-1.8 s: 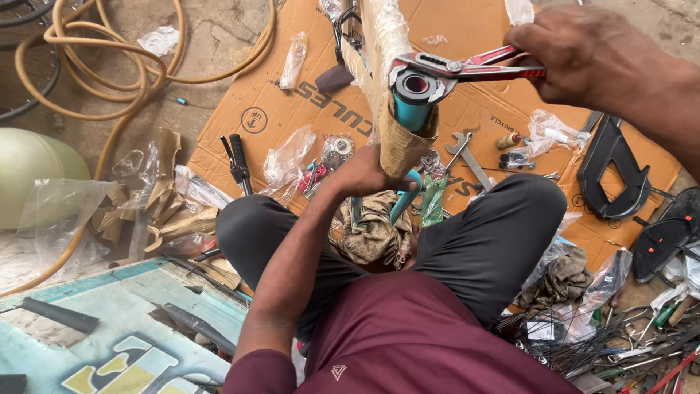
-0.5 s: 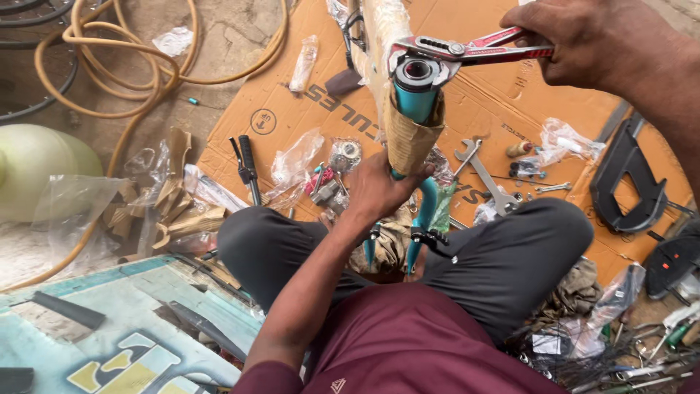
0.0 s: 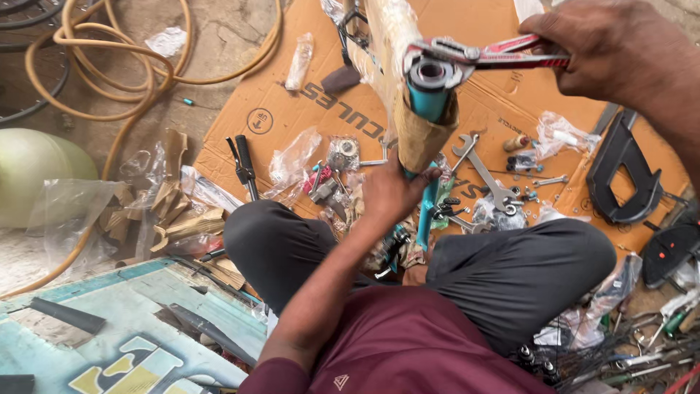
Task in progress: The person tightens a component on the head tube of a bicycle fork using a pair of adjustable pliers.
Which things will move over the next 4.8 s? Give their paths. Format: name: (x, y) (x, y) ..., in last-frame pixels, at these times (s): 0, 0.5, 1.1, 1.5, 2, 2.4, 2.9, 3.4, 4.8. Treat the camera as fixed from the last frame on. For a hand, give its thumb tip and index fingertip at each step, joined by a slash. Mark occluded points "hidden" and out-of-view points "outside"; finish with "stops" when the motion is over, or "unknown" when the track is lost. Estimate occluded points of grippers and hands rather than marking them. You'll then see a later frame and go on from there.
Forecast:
red-handled adjustable pliers: (490, 58) (498, 31) (502, 46) (506, 35) (511, 35) (500, 57) (500, 71) hidden (505, 85)
teal bicycle fork: (421, 199) (424, 200) (421, 189) (405, 186) (417, 187) (423, 198) (432, 201) (411, 200) (405, 211)
wrapped teal bicycle frame: (407, 72) (414, 57) (420, 64) (422, 58) (423, 58) (416, 69) (419, 73) (422, 66) (419, 91)
left hand: (437, 175)/(406, 152) (446, 157)/(422, 141) (438, 178)/(412, 159) (425, 168)/(441, 137) (438, 183)/(428, 150) (432, 191)/(405, 149) (441, 184)/(416, 157) (433, 190)/(409, 145) (448, 192)/(444, 168)
right hand: (555, 58)/(532, 27) (547, 50)/(540, 20) (561, 54)/(549, 26) (569, 47)/(561, 24) (583, 48)/(561, 24) (549, 63)/(543, 38) (562, 72)/(536, 35) unknown

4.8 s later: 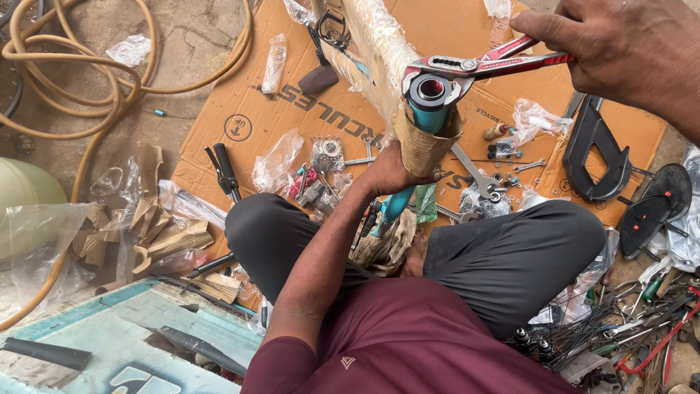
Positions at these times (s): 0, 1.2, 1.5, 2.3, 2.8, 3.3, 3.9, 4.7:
red-handled adjustable pliers: (490, 67) (487, 54) (489, 43) (489, 54) (460, 22) (457, 19) (452, 6) (458, 3)
teal bicycle fork: (396, 201) (412, 196) (407, 194) (417, 182) (401, 171) (401, 172) (400, 170) (386, 183)
wrapped teal bicycle frame: (400, 79) (397, 67) (401, 65) (388, 57) (378, 43) (380, 45) (380, 42) (377, 35)
left hand: (438, 179)/(431, 155) (427, 187)/(398, 158) (429, 176)/(433, 151) (427, 150)/(415, 135) (412, 136)/(399, 129) (417, 146)/(400, 136) (417, 144)/(401, 136) (415, 139)/(399, 113)
right hand: (569, 35)/(526, 21) (548, 52)/(534, 25) (545, 42)/(531, 19) (556, 76)/(532, 36) (512, 36)/outside (494, 22)/outside (498, 3)/outside (519, 8)/outside

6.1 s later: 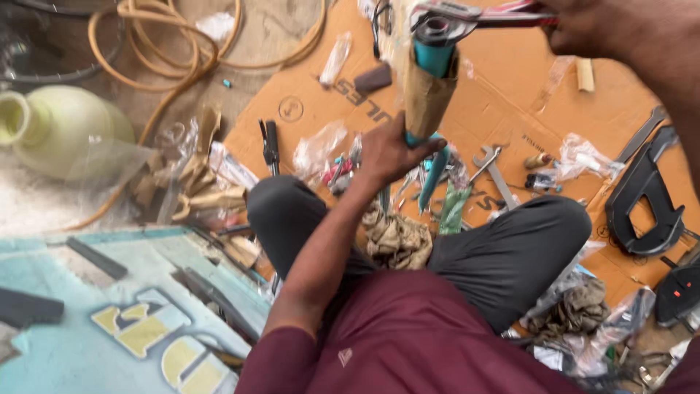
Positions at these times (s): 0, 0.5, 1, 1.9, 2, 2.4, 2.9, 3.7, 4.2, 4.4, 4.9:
red-handled adjustable pliers: (490, 19) (549, 35) (526, 136) (485, 65) (482, 63) (484, 53) (500, 55) (474, 47) (481, 51) (477, 53) (466, 35)
teal bicycle fork: (424, 170) (422, 185) (425, 193) (422, 189) (421, 189) (418, 185) (417, 195) (414, 182) (416, 183) (427, 193) (412, 181)
wrapped teal bicycle frame: (416, 46) (409, 61) (416, 72) (414, 73) (412, 73) (413, 66) (416, 73) (407, 59) (412, 61) (409, 62) (400, 51)
left hand: (440, 145)/(408, 128) (431, 156)/(407, 141) (439, 174)/(430, 158) (443, 162)/(431, 159) (442, 162)/(430, 160) (437, 168)/(427, 142) (435, 171)/(423, 156) (433, 175)/(436, 153) (436, 175)/(433, 155) (442, 163)/(421, 146) (433, 163)/(427, 144)
right hand: (542, 32)/(533, 18) (534, 70)/(531, 75) (497, 177)/(498, 164) (562, 66)/(515, 36) (560, 61)/(520, 35) (549, 53)/(546, 25) (551, 78)/(535, 61) (532, 46)/(503, 12) (546, 37)/(531, 20) (542, 43)/(533, 26) (527, 25)/(515, 10)

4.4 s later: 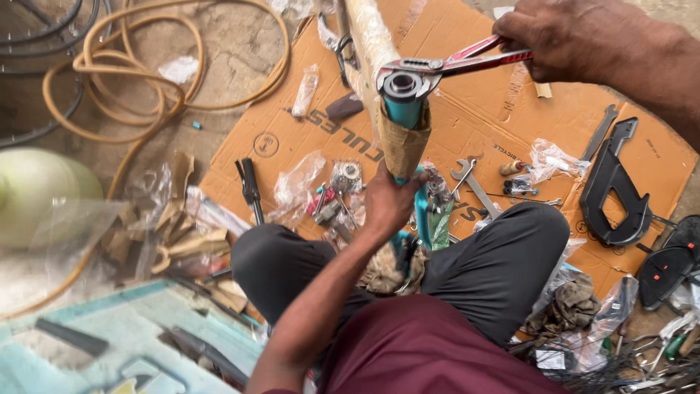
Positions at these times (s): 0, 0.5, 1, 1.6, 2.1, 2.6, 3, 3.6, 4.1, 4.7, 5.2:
red-handled adjustable pliers: (456, 63) (444, 46) (444, 50) (444, 55) (463, 56) (467, 53) (461, 64) (452, 59) (446, 58) (446, 46) (461, 62)
teal bicycle fork: (416, 208) (399, 197) (401, 196) (404, 198) (403, 202) (407, 200) (404, 203) (403, 198) stops
wrapped teal bicycle frame: (385, 74) (375, 64) (376, 65) (379, 66) (390, 74) (393, 72) (389, 77) (382, 72) (379, 74) (378, 73) (389, 77)
left hand: (428, 177)/(405, 159) (420, 179)/(411, 158) (418, 185)/(413, 159) (423, 184)/(418, 159) (421, 198)/(425, 169) (430, 180)/(414, 163) (420, 198)/(422, 166) (422, 188)/(419, 161) (423, 174)/(414, 160) (421, 185)/(419, 160) (420, 192)/(424, 167)
right hand: (522, 51)/(512, 34) (506, 34)/(493, 19) unknown

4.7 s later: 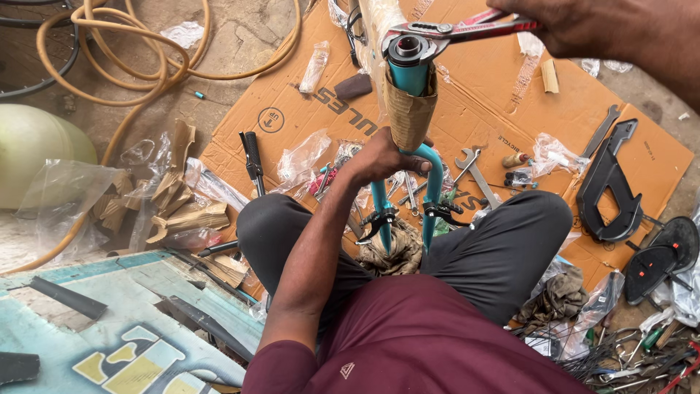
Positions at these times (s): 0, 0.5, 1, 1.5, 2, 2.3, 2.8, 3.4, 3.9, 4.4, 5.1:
red-handled adjustable pliers: (465, 31) (479, 47) (489, 58) (573, 53) (489, 135) (511, 142) (603, 119) (499, 84) (504, 65) (503, 71) (487, 53)
teal bicycle fork: (409, 181) (409, 183) (408, 186) (417, 190) (420, 201) (419, 191) (419, 190) (418, 192) (416, 190) (414, 193) (410, 194)
wrapped teal bicycle frame: (394, 55) (404, 60) (413, 66) (422, 57) (412, 71) (409, 63) (416, 60) (423, 61) (423, 64) (422, 67) (412, 55)
left hand: (429, 171)/(428, 147) (428, 179)/(432, 154) (429, 181)/(427, 154) (437, 156)/(421, 143) (435, 178)/(421, 159) (433, 176)/(424, 163) (435, 178)/(424, 154) (439, 177)/(428, 159) (438, 175)/(427, 159) (437, 176)/(427, 153) (435, 154)/(417, 143)
right hand: (517, 31)/(501, 10) (528, 42)/(515, 22) (547, 53)/(520, 32) (558, 96)/(551, 78) (486, 160)/(468, 161) (492, 165)/(491, 160) (540, 162)/(544, 139) (550, 104)/(531, 49) (574, 76)/(542, 29) (570, 72)/(537, 32) (547, 57)/(539, 33)

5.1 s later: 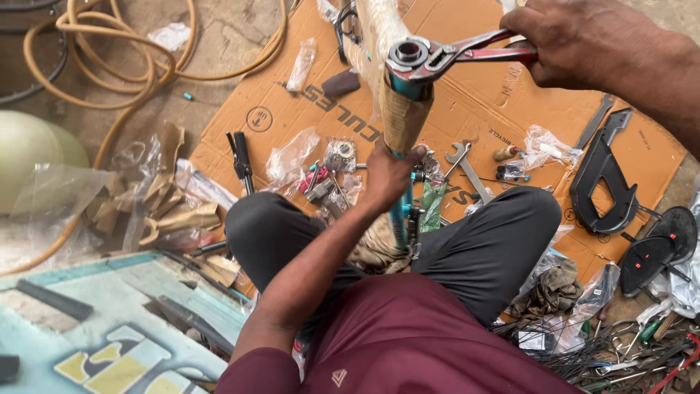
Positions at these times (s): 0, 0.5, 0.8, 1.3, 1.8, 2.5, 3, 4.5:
red-handled adjustable pliers: (465, 51) (463, 64) (465, 60) (462, 60) (464, 53) (456, 42) (447, 106) (483, 172)
teal bicycle fork: (401, 195) (401, 192) (401, 192) (399, 188) (403, 196) (402, 180) (400, 194) hidden
wrapped teal bicycle frame: (394, 57) (392, 64) (391, 66) (389, 63) (391, 63) (386, 58) (385, 71) (402, 103)
left hand: (423, 153)/(405, 143) (419, 165)/(407, 152) (419, 165)/(406, 160) (421, 163)/(412, 154) (427, 147)/(411, 131) (416, 162)/(381, 136) (417, 178)/(397, 167) (463, 200)/(458, 170)
right hand: (524, 52)/(514, 28) (520, 65)/(500, 28) (518, 61)/(499, 26) (519, 56)/(518, 42) (525, 53)/(517, 35) (526, 44)/(520, 29) (465, 133)/(457, 117) (455, 208)/(442, 198)

